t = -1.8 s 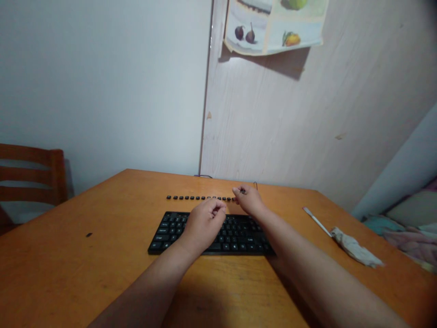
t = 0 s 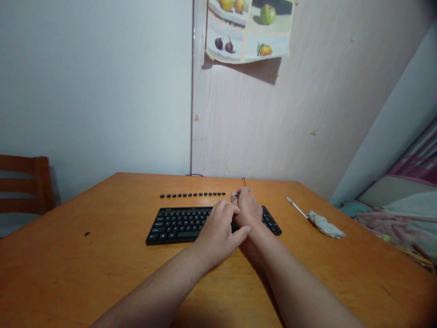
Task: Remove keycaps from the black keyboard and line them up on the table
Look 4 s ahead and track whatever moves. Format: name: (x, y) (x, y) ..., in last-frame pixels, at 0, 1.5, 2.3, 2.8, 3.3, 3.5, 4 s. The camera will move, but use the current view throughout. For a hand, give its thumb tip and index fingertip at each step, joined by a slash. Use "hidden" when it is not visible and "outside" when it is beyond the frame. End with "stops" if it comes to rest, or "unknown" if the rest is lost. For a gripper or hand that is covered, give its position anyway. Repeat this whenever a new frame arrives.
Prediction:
wire keycap puller with black handle: (238, 194) (239, 194) (244, 192) (267, 186) (269, 187) (274, 187) (276, 187)
left hand: (247, 230)/(243, 218) (250, 235)/(252, 232) (215, 196)/(210, 210) (186, 188)/(186, 198) (184, 188)/(184, 198) (182, 188)/(183, 198) (174, 185)/(175, 194)
right hand: (234, 194)/(238, 195) (235, 195)/(239, 195) (238, 189)/(239, 192) (269, 178)/(263, 180) (268, 180)/(261, 181) (273, 180)/(266, 180) (276, 181)/(272, 181)

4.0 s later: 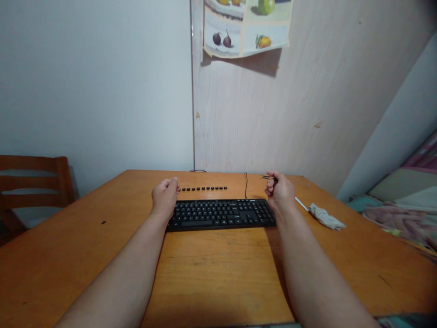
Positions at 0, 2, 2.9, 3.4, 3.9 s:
wire keycap puller with black handle: (274, 179) (270, 195) (270, 195) (272, 195) (270, 183)
left hand: (177, 179)/(178, 187) (156, 188)/(171, 197) (150, 186)/(168, 195) stops
right hand: (274, 173)/(270, 174) (269, 194)/(270, 192) (268, 195)/(269, 193) (271, 194)/(270, 193) (261, 183)/(264, 181)

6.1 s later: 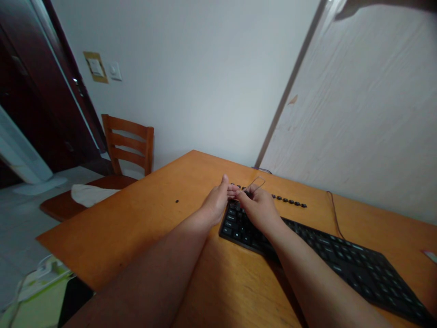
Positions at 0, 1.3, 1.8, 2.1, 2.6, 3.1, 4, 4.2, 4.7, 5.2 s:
wire keycap puller with black handle: (249, 193) (240, 193) (240, 191) (240, 192) (246, 195) (254, 190) (259, 185) (263, 184) (263, 185) (237, 190)
black keycap: hidden hidden hidden hidden hidden (240, 200) (242, 189) (239, 191) (227, 185) (231, 189)
left hand: (224, 175)/(239, 190) (226, 177)/(241, 189) (225, 177)/(240, 189) (228, 179)/(240, 190) (238, 196)/(239, 192) (237, 196)/(240, 193) (243, 194)/(241, 189) (239, 194)/(238, 188) (228, 188)/(228, 183) (231, 189)/(231, 185)
right hand: (239, 192)/(243, 200) (234, 195)/(235, 198) (232, 194)/(232, 196) (231, 195)/(230, 197) (236, 196)/(239, 202) (244, 191)/(246, 197) (249, 182)/(249, 188) (254, 178)/(250, 183) (253, 182)/(251, 183) (234, 193)/(233, 186)

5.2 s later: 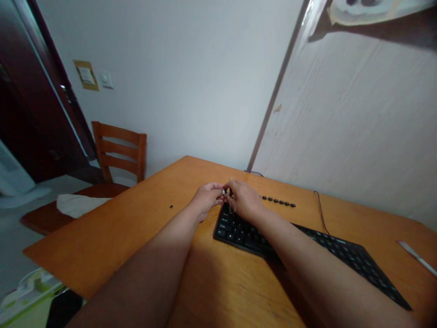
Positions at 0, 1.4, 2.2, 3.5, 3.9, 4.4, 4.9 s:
wire keycap puller with black handle: (230, 193) (231, 194) (231, 194) (238, 188) (260, 181) (259, 188) (255, 191)
right hand: (227, 196)/(226, 189) (227, 195)/(227, 192) (227, 195)/(226, 193) (230, 188)/(231, 190) (249, 178)/(248, 185) (245, 187)/(250, 196) (241, 190)/(247, 199)

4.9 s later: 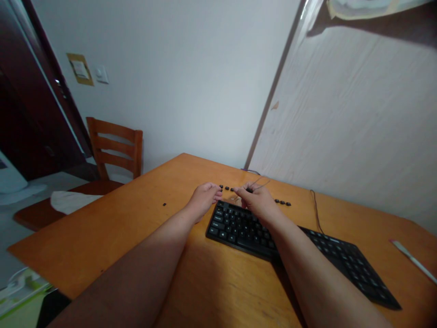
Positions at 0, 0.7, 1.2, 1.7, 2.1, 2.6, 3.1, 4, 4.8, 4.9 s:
wire keycap puller with black handle: (249, 190) (239, 194) (236, 196) (233, 196) (233, 197) (235, 196) (242, 193) (246, 190) (273, 202) (283, 217)
black keycap: hidden hidden hidden hidden hidden hidden (226, 203) (229, 198) (218, 188) (218, 187)
left hand: (220, 188)/(222, 191) (220, 188)/(222, 192) (221, 190)/(222, 192) (220, 190)/(222, 192) (221, 191)/(223, 194) (224, 200)/(226, 199) (221, 203)/(227, 202) (230, 200)/(229, 193) (221, 194)/(221, 187) (220, 192)/(220, 185)
right hand: (235, 188)/(241, 197) (227, 190)/(232, 204) (224, 195)/(230, 206) (223, 196)/(229, 207) (223, 198)/(227, 206) (227, 197)/(231, 205) (233, 194)/(234, 205) (236, 186)/(236, 200) (263, 199)/(257, 199) (273, 216)/(267, 210)

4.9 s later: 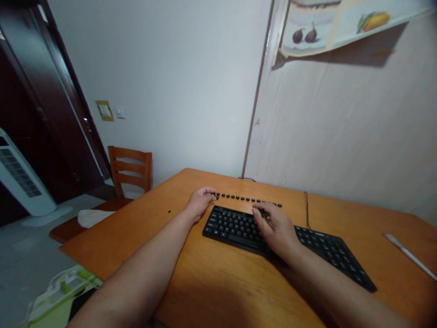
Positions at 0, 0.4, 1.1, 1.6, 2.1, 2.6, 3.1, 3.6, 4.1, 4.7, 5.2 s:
wire keycap puller with black handle: (264, 214) (270, 227) (268, 226) (269, 226) (268, 225) (270, 225) (257, 212) (232, 194) (234, 196) (228, 197) (227, 196)
black keycap: (214, 194) (214, 190) (217, 187) (218, 190) (222, 191) (224, 191) (227, 193) (227, 193) (227, 196) (223, 199) (223, 199)
left hand: (216, 198)/(215, 193) (217, 193)/(217, 188) (222, 190)/(219, 187) (222, 194)/(222, 193) (225, 196)/(223, 189) (226, 195)/(226, 189) (228, 195)/(226, 191) (228, 192)/(225, 193) (214, 188)/(214, 188) stops
right hand: (255, 213)/(252, 210) (262, 225)/(258, 217) (261, 225)/(258, 218) (261, 224)/(258, 218) (261, 225)/(258, 218) (263, 223)/(259, 216) (249, 210)/(249, 208) (227, 198)/(228, 194) (231, 199)/(230, 195) (227, 201)/(224, 198) (225, 200)/(224, 197)

